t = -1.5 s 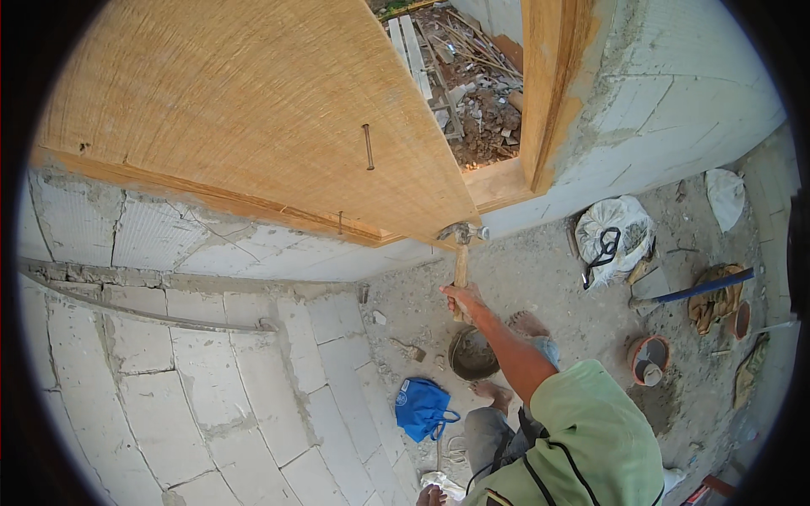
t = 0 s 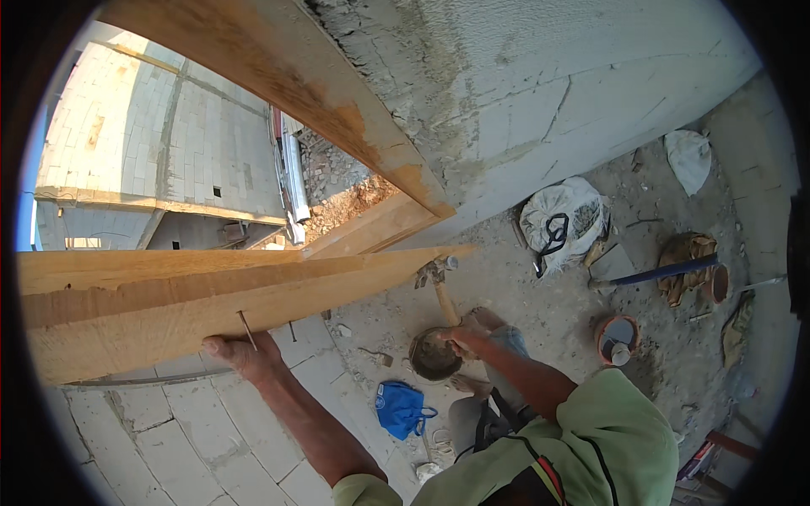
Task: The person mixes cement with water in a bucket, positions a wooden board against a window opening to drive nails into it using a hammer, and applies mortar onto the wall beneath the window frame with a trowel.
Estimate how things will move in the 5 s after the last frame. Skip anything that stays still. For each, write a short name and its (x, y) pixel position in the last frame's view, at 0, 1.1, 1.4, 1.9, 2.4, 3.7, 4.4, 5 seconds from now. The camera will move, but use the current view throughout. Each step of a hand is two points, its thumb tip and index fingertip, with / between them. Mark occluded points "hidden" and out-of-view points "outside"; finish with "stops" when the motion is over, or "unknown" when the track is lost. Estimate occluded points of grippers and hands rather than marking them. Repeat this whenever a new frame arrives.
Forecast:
wooden board: (202, 310) (147, 159) (144, 99) (172, 65) (180, 69) (146, 181) (107, 258) (94, 322)
claw hammer: (442, 291) (498, 327) (468, 319) hidden hidden (43, 173) hidden hidden
left hand: (213, 349)/(206, 293) (212, 318)/(215, 290) (210, 285)/(224, 271) (204, 283)/(216, 261) (216, 325)/(227, 296) (233, 405)/(256, 387) (233, 384)/(253, 363) (224, 409)/(231, 381)
right hand: (440, 339)/(453, 342) (484, 368)/(494, 368) (449, 372)/(467, 369) unknown

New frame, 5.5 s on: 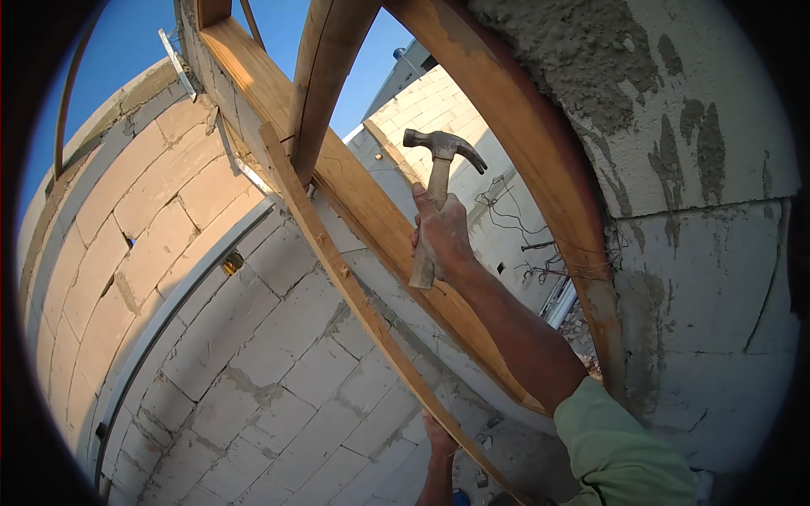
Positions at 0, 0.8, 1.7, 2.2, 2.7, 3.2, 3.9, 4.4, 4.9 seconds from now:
wooden board: (352, 297) (329, 327) outside outside hidden hidden hidden hidden hidden
claw hammer: (438, 183) (381, 197) (484, 329) (525, 411) (510, 479) (468, 504) hidden hidden hidden
left hand: (429, 411)/(441, 415) (442, 422)/(450, 422) (399, 488)/(409, 482) outside unknown
right hand: (412, 186)/(418, 214) (357, 203)/(375, 219) (472, 351)/(488, 348) (517, 425)/(529, 426) (507, 490)/(520, 487) outside outside outside outside

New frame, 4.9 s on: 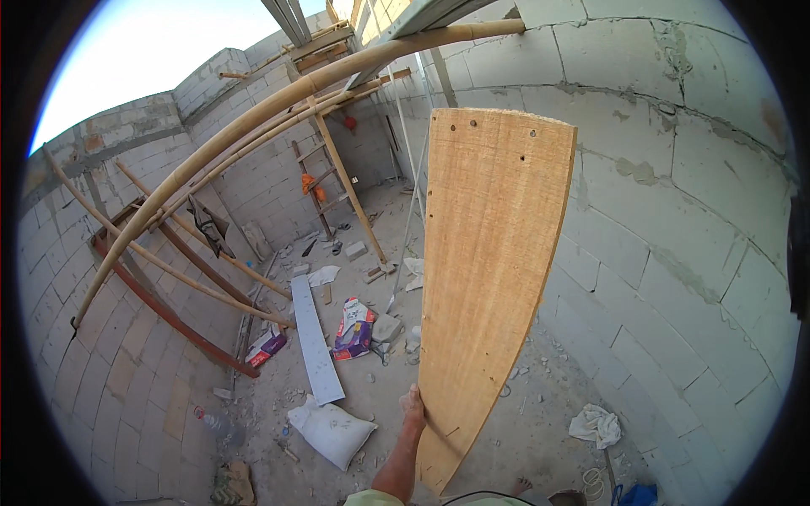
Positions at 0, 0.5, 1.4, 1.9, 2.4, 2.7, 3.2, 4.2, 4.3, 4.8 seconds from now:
wooden board: (481, 285) (515, 246) (525, 226) (523, 264) (520, 375) stops
claw hammer: hidden (616, 492) outside outside outside outside outside outside outside outside
left hand: (412, 383)/(424, 393) (457, 327)/(467, 335) (508, 239)/(514, 245) (517, 245)/(511, 244) (469, 310)/(465, 324) (480, 409)/(469, 415) (569, 421)/(561, 418) (582, 489)/(577, 483) (566, 505)/(561, 497) outside
right hand: (620, 474)/(623, 479) (607, 484)/(607, 490) outside outside outside outside outside outside outside outside

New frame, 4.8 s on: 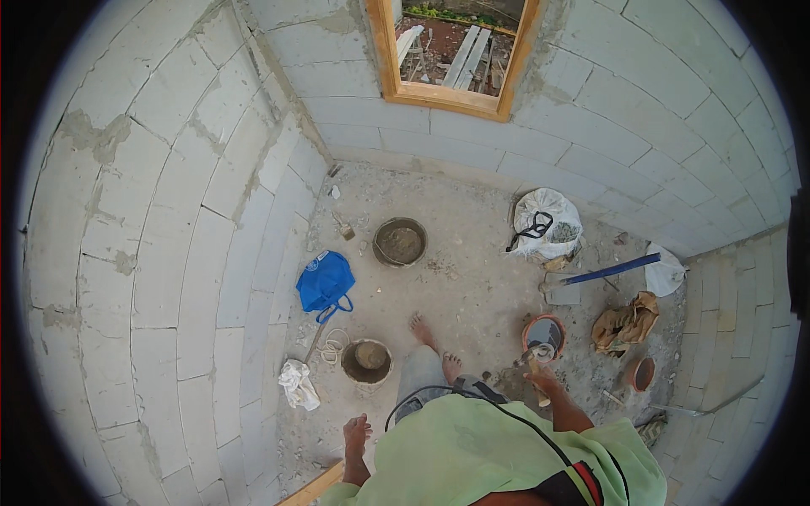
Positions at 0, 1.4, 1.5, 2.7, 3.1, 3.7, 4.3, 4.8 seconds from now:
claw hammer: (534, 366) (510, 306) (508, 314) hidden hidden hidden hidden hidden
left hand: (364, 414)/(366, 419) (386, 360)/(385, 369) (399, 324)/(396, 332) (422, 266)/(419, 264) (419, 262)/(416, 260) (413, 261)/(410, 263) (379, 263)/(362, 263) (378, 259)/(371, 266)
right hand: (525, 375)/(535, 380) (501, 309)/(506, 318) (500, 316)/(505, 325) (511, 325)/(516, 327) (533, 364)/(539, 365) (536, 363)/(544, 363) (565, 265)/(569, 266) (566, 263)/(565, 264)

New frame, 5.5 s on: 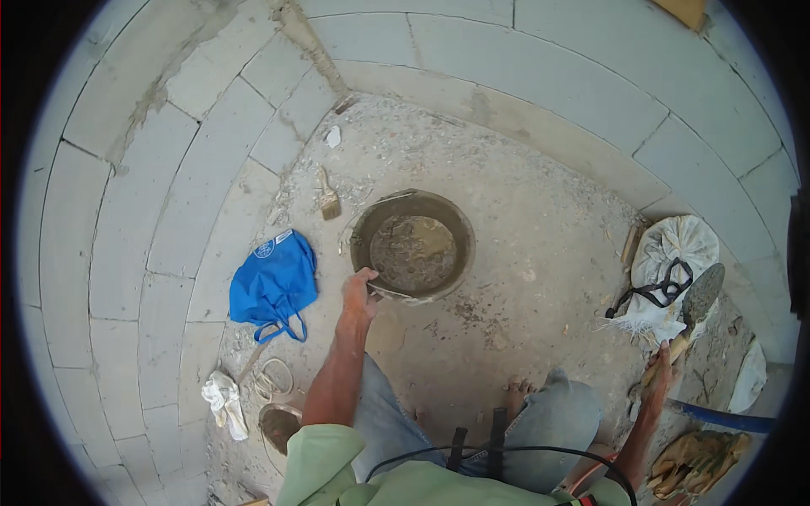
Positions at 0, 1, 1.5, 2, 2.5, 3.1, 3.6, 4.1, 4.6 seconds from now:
trowel with wooden handle: (694, 310) (411, 258) (355, 278) (375, 232) (353, 272) (371, 249) (358, 224) (347, 259) (387, 252)
left hand: (373, 274)/(372, 269) (396, 272)/(388, 273) (395, 270)/(387, 273) (396, 268)/(388, 270) stops
right hand: (666, 341)/(668, 342) (480, 263)/(481, 250) (468, 289)/(478, 267) (474, 222)/(465, 209) (471, 269)/(468, 256) (463, 241)/(460, 235) (462, 214)/(458, 203) (472, 255)/(462, 240) (469, 254)/(469, 249)

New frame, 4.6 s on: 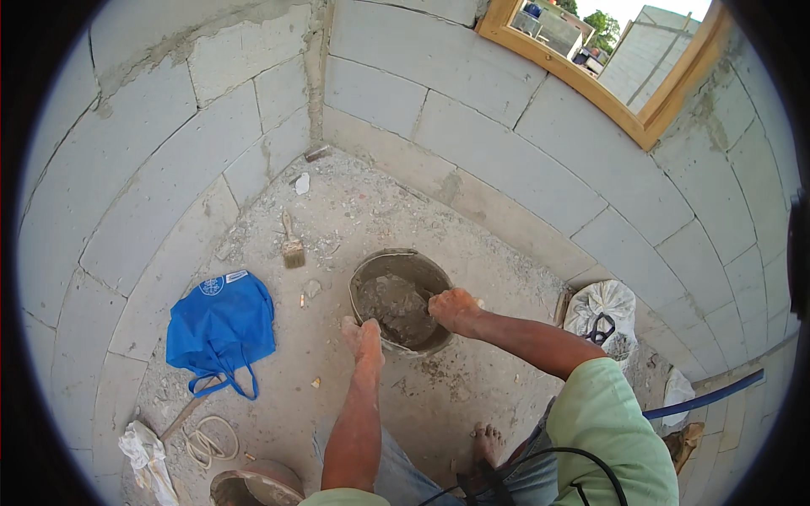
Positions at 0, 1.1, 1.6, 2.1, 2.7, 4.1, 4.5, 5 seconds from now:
trowel with wooden handle: (423, 299) (422, 313) (419, 291) (416, 297) (428, 299) (436, 282) (425, 318) (425, 313)
right hand: (445, 313)/(443, 309) (448, 333)/(449, 318) (443, 307)/(440, 299) (438, 311)/(437, 308) (450, 305)/(448, 301) (464, 292)/(462, 285) (451, 333)/(451, 320) (468, 323)/(465, 311)

